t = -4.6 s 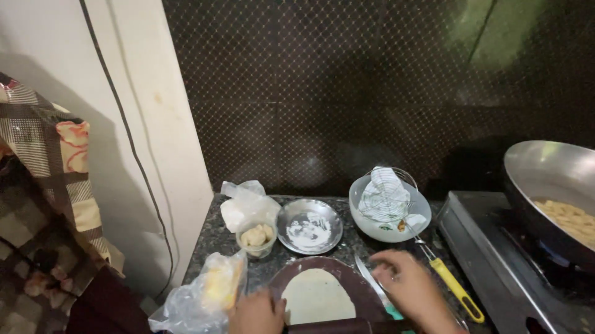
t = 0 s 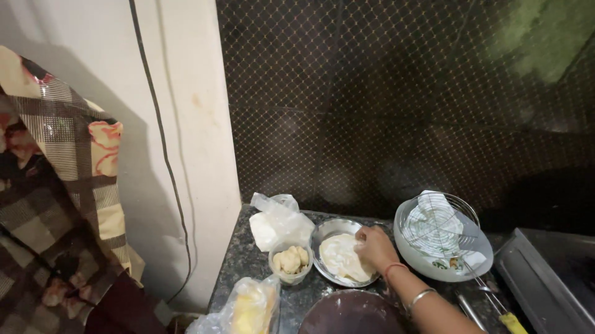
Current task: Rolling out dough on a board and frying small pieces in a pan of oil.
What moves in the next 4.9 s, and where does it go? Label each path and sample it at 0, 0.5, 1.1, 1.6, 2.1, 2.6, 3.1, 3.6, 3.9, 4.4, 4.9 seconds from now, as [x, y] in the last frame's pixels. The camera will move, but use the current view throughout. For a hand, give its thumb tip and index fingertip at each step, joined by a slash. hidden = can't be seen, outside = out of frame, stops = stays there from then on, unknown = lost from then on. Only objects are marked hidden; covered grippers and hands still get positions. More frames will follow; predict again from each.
flat round dough sheet: [344, 257] [339, 258] [391, 287] [373, 322] [374, 321] outside [372, 333] [374, 333] outside stops
right hand: [358, 248]/[359, 237] [352, 244]/[357, 240] [391, 260]/[386, 239] [412, 322]/[406, 312] [391, 309]/[392, 300] outside/[388, 327] [379, 318]/[382, 309] [410, 332]/[398, 327] outside outside [438, 331]/[441, 329]

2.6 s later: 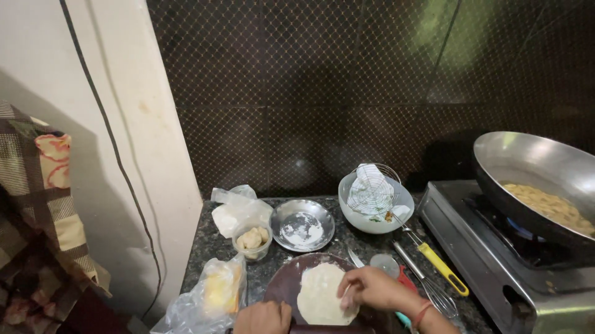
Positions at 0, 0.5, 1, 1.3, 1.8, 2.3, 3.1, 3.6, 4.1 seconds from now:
flat round dough sheet: [325, 295] [328, 295] [324, 290] [335, 295] [335, 295] [335, 295] [335, 295] [335, 295] [342, 318]
dark wooden rolling pin: [330, 330] [330, 332] [329, 333] [328, 305] [333, 325] [330, 311] [326, 288] [325, 282] [331, 327]
left hand: [285, 305]/[272, 320] [287, 306]/[275, 318] [286, 307]/[273, 321] [280, 275]/[269, 291] [292, 318]/[272, 295] [294, 333]/[277, 309] [294, 305]/[272, 276] [271, 272]/[264, 264] [277, 324]/outside
right hand: [350, 295]/[340, 286] [335, 282]/[337, 275] [356, 284]/[347, 283] [385, 309]/[376, 302] [385, 315]/[386, 295] [385, 283]/[387, 281] [368, 281]/[367, 270] [351, 243]/[357, 248] [356, 311]/[346, 288]

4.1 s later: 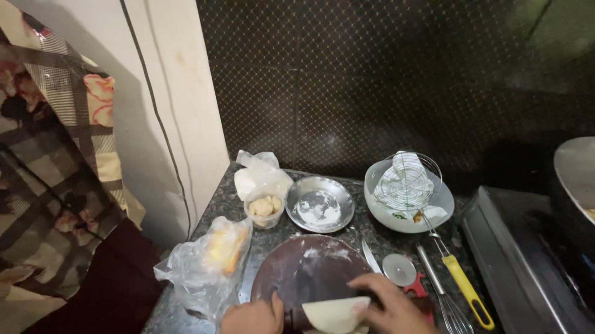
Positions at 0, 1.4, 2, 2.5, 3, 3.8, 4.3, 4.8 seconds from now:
flat round dough sheet: [336, 315] [327, 252] [329, 285] stops
dark wooden rolling pin: [330, 316] [346, 319] [325, 284] [332, 304] [321, 294] [345, 320] [338, 268] [346, 327]
left hand: [275, 298]/[259, 318] [293, 299]/[277, 309] [268, 255]/[261, 259] [274, 297]/[262, 282] [264, 279]/[257, 275] [283, 287]/[277, 281] [295, 229]/[295, 222] [309, 312]/[280, 307]
right hand: [358, 309]/[353, 282] [342, 247]/[321, 243] [365, 248]/[371, 248] [383, 282]/[386, 281] [361, 253]/[367, 250] [385, 296]/[387, 291] [389, 237]/[392, 240] [409, 321]/[406, 320]

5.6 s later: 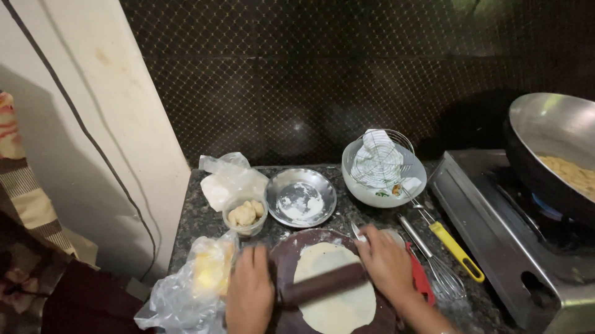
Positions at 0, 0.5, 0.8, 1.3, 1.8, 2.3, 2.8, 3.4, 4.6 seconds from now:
flat round dough sheet: [335, 291] [335, 291] [331, 297] [331, 290] [337, 298] [327, 297] [327, 297] [327, 297] [338, 306]
dark wooden rolling pin: [323, 285] [342, 332] outside outside outside [345, 315] [342, 293] [349, 310] outside
left hand: [263, 268]/[262, 249] [293, 320]/[277, 320] [302, 326]/outside [293, 319]/outside [302, 323]/outside [305, 328]/outside [295, 256]/[283, 255] [309, 278]/[287, 282] [301, 329]/outside
right hand: [359, 243]/[363, 238] [383, 291]/[386, 289] [340, 253]/[347, 239] [336, 250]/[342, 245] [354, 251]/[345, 250] [385, 280]/[374, 292] [387, 255]/[390, 252] [399, 283]/[405, 285] [355, 276]/[352, 270]

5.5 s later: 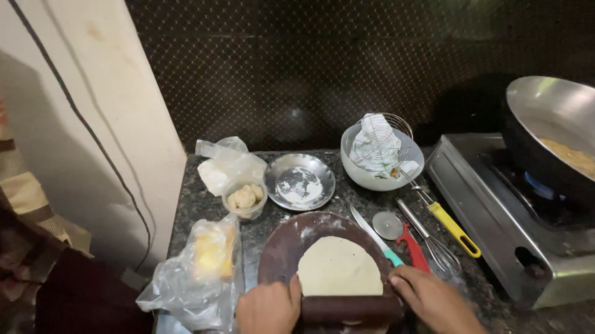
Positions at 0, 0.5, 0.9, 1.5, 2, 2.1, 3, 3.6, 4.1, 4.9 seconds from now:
flat round dough sheet: [339, 275] [339, 275] [339, 275] [341, 279] [339, 281] [337, 283] [323, 263] [323, 263] [323, 263] [319, 258]
dark wooden rolling pin: [350, 310] [346, 263] [350, 318] outside outside outside outside [332, 239] [336, 285] outside
left hand: [295, 280]/[280, 299] [307, 218]/[297, 220] [299, 298]/[286, 295] [305, 329]/outside [305, 317]/outside [304, 316]/outside [295, 306]/[277, 325] [293, 196]/[283, 206] [289, 264]/[273, 267] [303, 308]/[281, 328]
right hand: [395, 280]/[392, 275] [388, 232]/[393, 232] [404, 294]/[407, 295] [348, 248]/[357, 235] [358, 268]/[368, 263] [353, 260]/[355, 254] [403, 274]/[388, 272] [376, 210]/[378, 208] [388, 271]/[389, 269] [332, 234]/[337, 222]

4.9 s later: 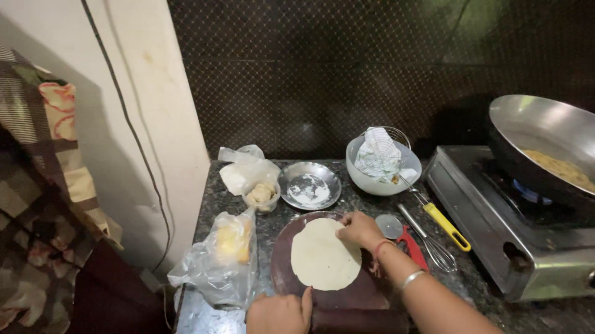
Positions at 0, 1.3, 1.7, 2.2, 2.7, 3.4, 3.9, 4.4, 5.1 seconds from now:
flat round dough sheet: [325, 254] [346, 269] stops
dark wooden rolling pin: [360, 323] [342, 245] [362, 308] [349, 256] [336, 246] [362, 285] [349, 237] [364, 285] [340, 258]
left hand: [311, 293]/[291, 311] [301, 208]/[292, 211] [311, 290]/[310, 277] [301, 223]/[297, 213] [289, 214]/[281, 214] [309, 269]/[300, 269] [298, 209]/[301, 202] [320, 269]/[306, 272] [278, 243]/[273, 242]
right hand: [338, 234]/[343, 224] [384, 213]/[386, 213] [411, 285]/[414, 278] [389, 228]/[394, 231] [369, 211]/[370, 211] [405, 256]/[409, 255] [384, 208]/[388, 211] [410, 269]/[414, 270] [380, 233]/[384, 228]

